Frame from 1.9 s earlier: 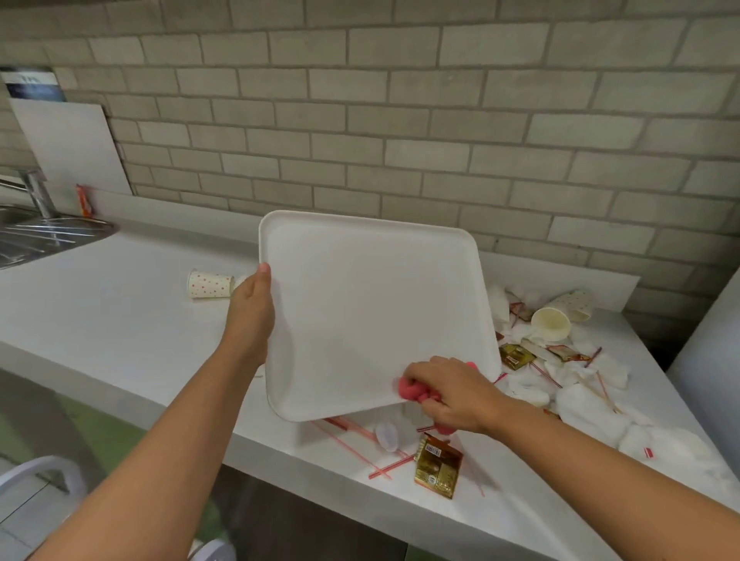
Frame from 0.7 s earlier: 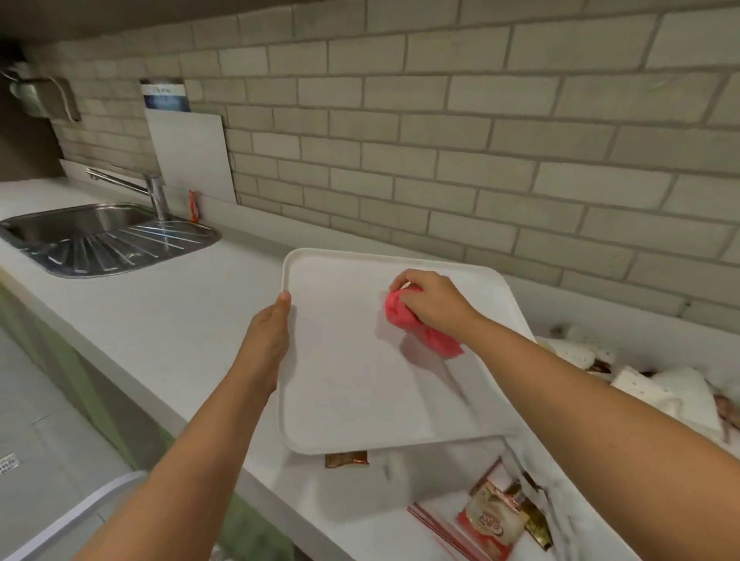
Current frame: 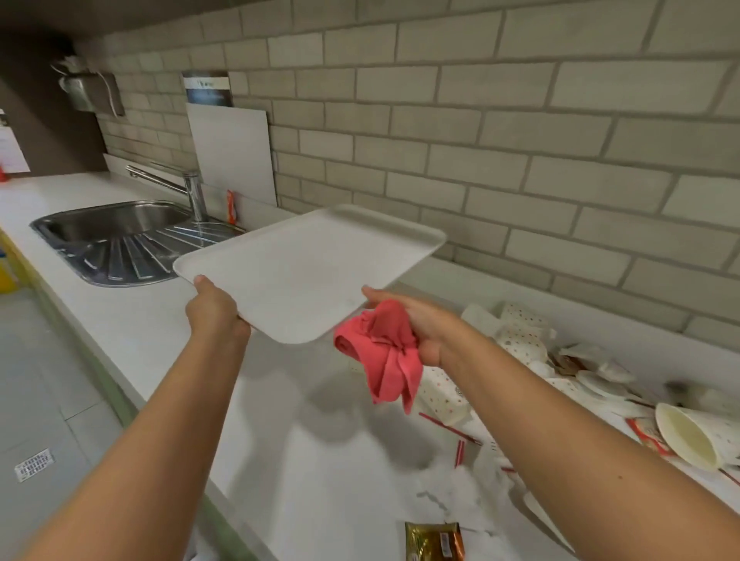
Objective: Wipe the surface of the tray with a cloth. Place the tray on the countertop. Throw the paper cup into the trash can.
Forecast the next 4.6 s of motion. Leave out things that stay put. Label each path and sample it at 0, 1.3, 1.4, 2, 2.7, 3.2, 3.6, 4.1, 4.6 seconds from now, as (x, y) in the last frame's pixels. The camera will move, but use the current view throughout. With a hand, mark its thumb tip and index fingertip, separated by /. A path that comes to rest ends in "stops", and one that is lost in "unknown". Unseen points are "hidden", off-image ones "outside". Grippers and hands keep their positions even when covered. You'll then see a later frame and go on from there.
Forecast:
white plastic tray: (310, 268) (320, 304) (319, 308) (335, 306) stops
red cloth: (382, 349) (391, 288) (384, 286) (327, 332) (278, 383) (271, 389) stops
polka-dot paper cup: (371, 359) (371, 359) (371, 359) (371, 359) (360, 357) (352, 330) (362, 333) (316, 369) (223, 483)
polka-dot paper cup: (443, 396) (443, 396) (443, 396) (443, 396) (443, 396) (443, 396) (443, 396) (446, 392) (290, 387)
left hand: (206, 275)/(219, 278) (287, 323)/(291, 317) (288, 324)/(294, 326) (340, 314)/(340, 287) (257, 365)/(263, 364) (253, 342)/(252, 321) (344, 335)/(345, 338) (292, 367)/(299, 367) (198, 471)/(219, 461)
right hand: (360, 297)/(360, 317) (405, 254)/(391, 265) (394, 257)/(388, 262) (323, 293)/(322, 302) (358, 371)/(357, 319) (350, 351)/(361, 304) (359, 358)/(364, 318) (416, 393)/(420, 361) (278, 370)/(300, 387)

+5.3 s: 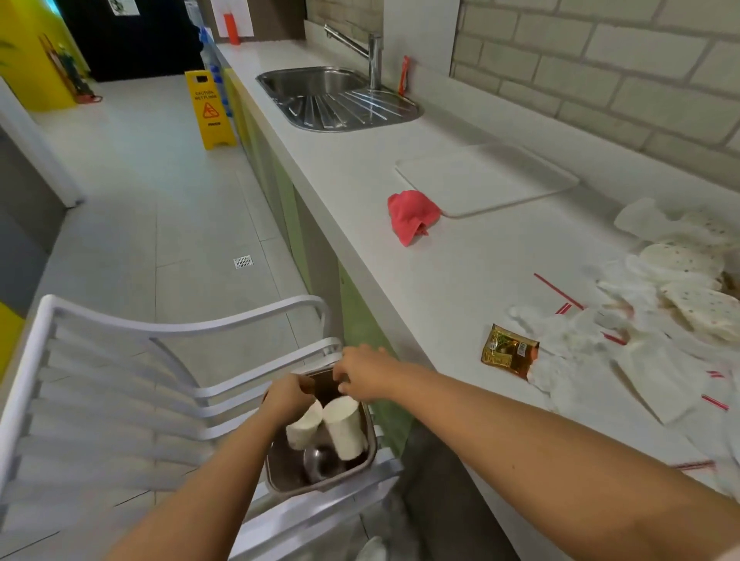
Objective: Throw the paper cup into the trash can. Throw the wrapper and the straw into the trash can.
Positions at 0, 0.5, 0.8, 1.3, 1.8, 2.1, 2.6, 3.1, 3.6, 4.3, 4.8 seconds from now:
polka-dot paper cup: (304, 426) (309, 448) stops
gold foil wrapper: (510, 352) (510, 352) (510, 352) (516, 341) (552, 360) (556, 371) (416, 328) (299, 430) hidden hidden hidden
crumpled white napkin: (555, 341) (555, 341) (555, 341) (571, 354) (617, 343) (643, 356) (611, 403) (328, 410) (278, 453) stops
left hand: (311, 399)/(314, 387) (396, 306)/(403, 304) (496, 322)/(496, 310) (510, 336)/(516, 340) (592, 339)/(566, 311) (572, 334)/(566, 333) (408, 297)/(416, 309) (284, 411)/(285, 422) (313, 409)/(312, 415) (517, 380)/(527, 380) outside/(683, 555)
right hand: (335, 382)/(332, 373) (414, 310)/(411, 302) (522, 328)/(530, 319) (604, 361)/(575, 353) (653, 346)/(717, 377) (674, 384)/(732, 417) (554, 332)/(554, 346) (336, 370)/(330, 372) (330, 373)/(333, 368) (522, 408)/(528, 407) (692, 537)/(711, 500)

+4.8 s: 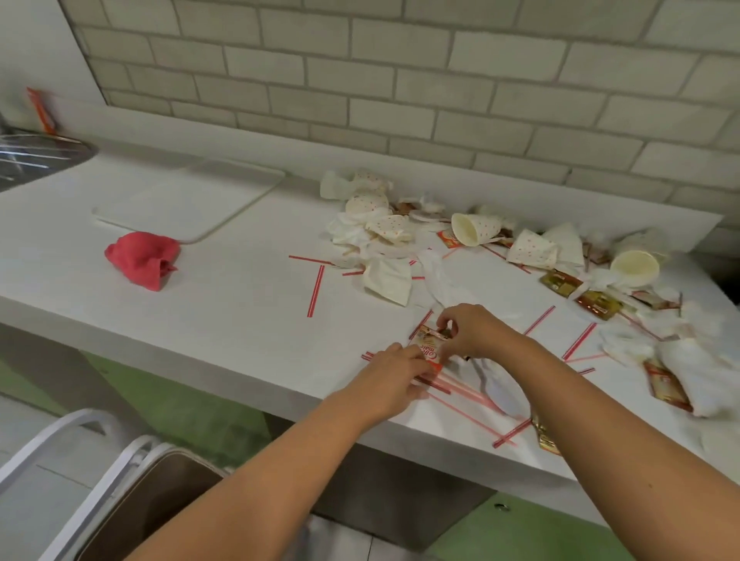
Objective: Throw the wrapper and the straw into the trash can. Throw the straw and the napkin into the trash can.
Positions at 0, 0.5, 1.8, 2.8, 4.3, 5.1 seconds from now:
orange and gold sachet wrappers: (430, 345) (417, 344) (431, 313) (189, 410) hidden hidden
pink straw: (462, 390) (447, 403) (396, 344) (68, 390) hidden hidden
short red straw: (316, 290) (316, 290) (316, 290) (316, 290) (316, 290) (325, 279)
long red and pink straws: (434, 385) (434, 385) (434, 385) (434, 385) (347, 349) (385, 318)
left hand: (431, 386)/(441, 367) (408, 368)/(415, 359) (342, 336)/(367, 328) (101, 417)/(114, 430) (305, 329)/(314, 324) (308, 298)/(309, 296)
right hand: (438, 354)/(437, 329) (427, 347)/(423, 329) (430, 325)/(437, 295) (192, 407)/(188, 379) (374, 359)/(375, 361) (411, 334)/(398, 327)

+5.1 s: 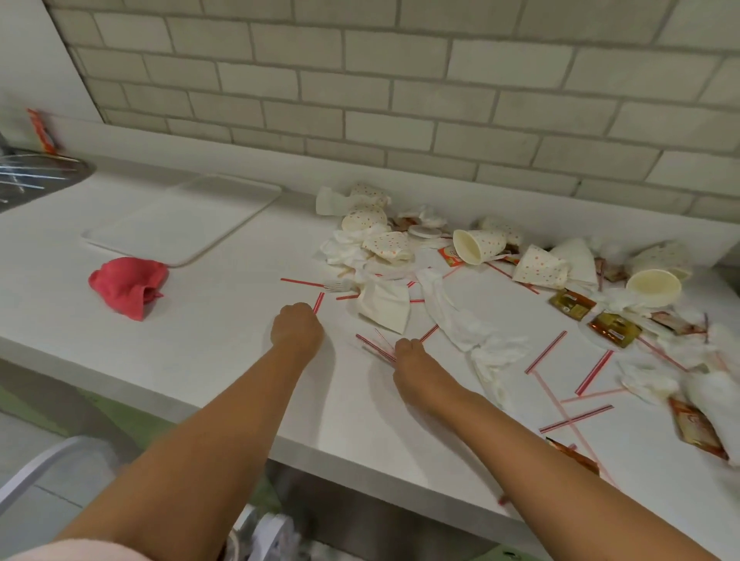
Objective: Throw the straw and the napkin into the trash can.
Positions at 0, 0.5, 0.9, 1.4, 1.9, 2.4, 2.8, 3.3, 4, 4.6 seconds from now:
short red straw: (318, 303) (326, 306) (323, 286) (248, 297) (29, 550) outside hidden hidden hidden hidden
long red and pink straws: (379, 349) (422, 308) (413, 300) (349, 286) (176, 411) (150, 500) hidden hidden hidden hidden
flattened white paper cup: (384, 303) (383, 302) (381, 304) (286, 309) (81, 455) outside outside stops
white plastic spoon: (506, 417) (506, 417) (506, 417) (506, 417) (506, 417) (506, 417) (506, 417) (506, 417) (507, 420) (526, 406)
bunch of red straws: (576, 419) (576, 419) (576, 419) (576, 419) (576, 419) (576, 419) (576, 419) (576, 419) (551, 423) (539, 397)
left hand: (298, 326)/(300, 323) (308, 321)/(307, 324) (319, 303)/(320, 292) (275, 307)/(273, 305) (47, 491)/(57, 480) outside (97, 534)/(98, 511) (228, 396)/(222, 384) (480, 404)/(488, 383) (514, 415)/(506, 409)
right hand: (407, 368)/(394, 359) (399, 310)/(419, 320) (395, 324)/(409, 318) (316, 290)/(330, 293) (136, 388)/(123, 414) (106, 507)/(95, 514) (138, 516)/(139, 503) (260, 423)/(261, 416) (562, 416)/(566, 398) (561, 401)/(561, 398)

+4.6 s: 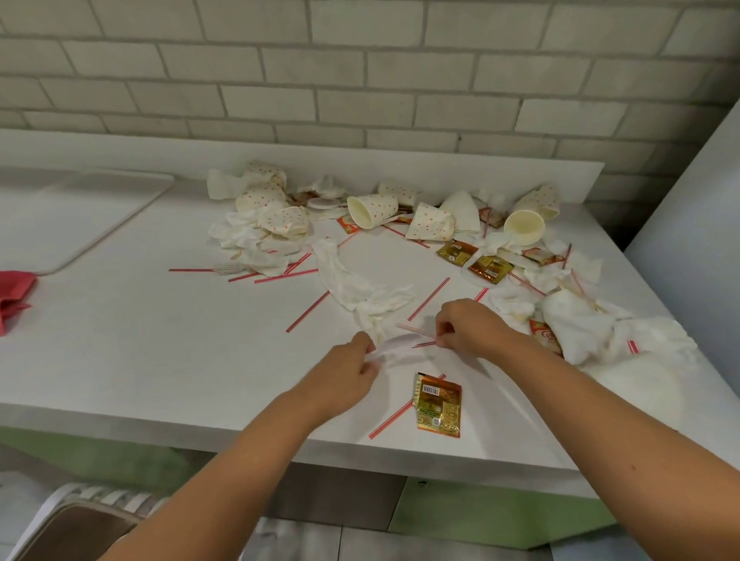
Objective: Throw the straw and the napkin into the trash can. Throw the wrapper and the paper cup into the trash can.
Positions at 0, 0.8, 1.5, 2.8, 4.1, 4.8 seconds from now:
white plastic spoon: (395, 348) (396, 329) (387, 304) outside hidden hidden
red straw: (391, 420) (381, 345) (373, 318) hidden hidden hidden
bunch of red straws: (424, 340) (467, 290) (441, 278) (127, 266) hidden hidden
twisted white napkin: (379, 309) (379, 309) (393, 318) outside outside hidden
left hand: (382, 358)/(378, 354) (374, 345)/(372, 351) (368, 320)/(363, 319) outside outside (255, 343)/(252, 336)
right hand: (436, 339)/(438, 336) (461, 279)/(466, 289) (437, 310)/(450, 288) (191, 264)/(178, 268) (22, 519)/(29, 511) (314, 373)/(321, 348)

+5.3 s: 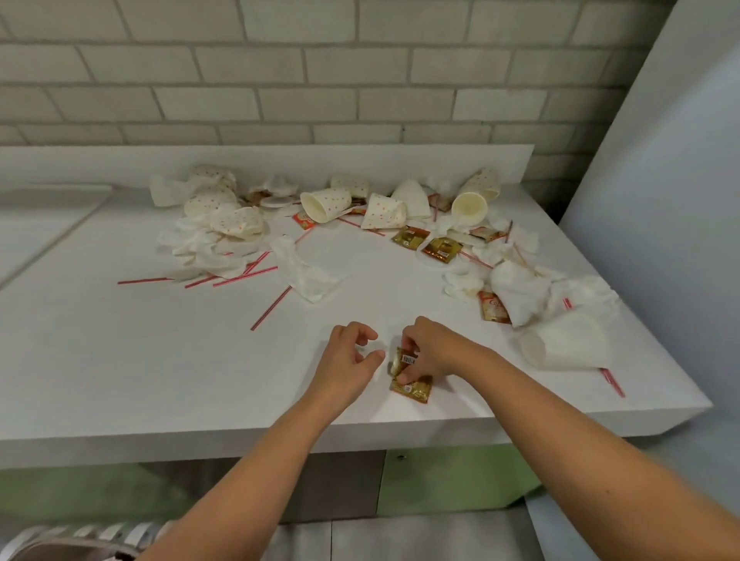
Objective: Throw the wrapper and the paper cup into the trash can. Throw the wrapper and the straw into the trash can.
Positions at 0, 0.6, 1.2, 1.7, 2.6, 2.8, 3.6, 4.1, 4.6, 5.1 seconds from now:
gold and orange foil wrapper: (410, 376) (461, 322) (477, 343) (455, 354) (369, 351) (310, 361) outside outside hidden hidden
large white paper cup: (564, 344) (564, 344) (571, 328) (506, 322) (398, 315) (335, 314) outside outside outside hidden
small crumpled white napkin: (462, 281) (462, 281) (462, 281) (462, 281) (471, 270) (392, 264) outside outside outside hidden
left hand: (383, 346)/(377, 332) (450, 315)/(457, 315) (515, 296)/(507, 329) (508, 323)/(500, 314) (390, 293)/(378, 296) (330, 297)/(321, 304) outside outside (2, 488)/outside (226, 304)/(234, 309)
right hand: (395, 380)/(401, 350) (507, 301)/(507, 286) (572, 305)/(602, 312) (506, 269)/(500, 282) (460, 235)/(481, 246) (387, 257)/(374, 258) (35, 539)/(18, 543) outside (32, 488)/(32, 469) (256, 320)/(258, 325)

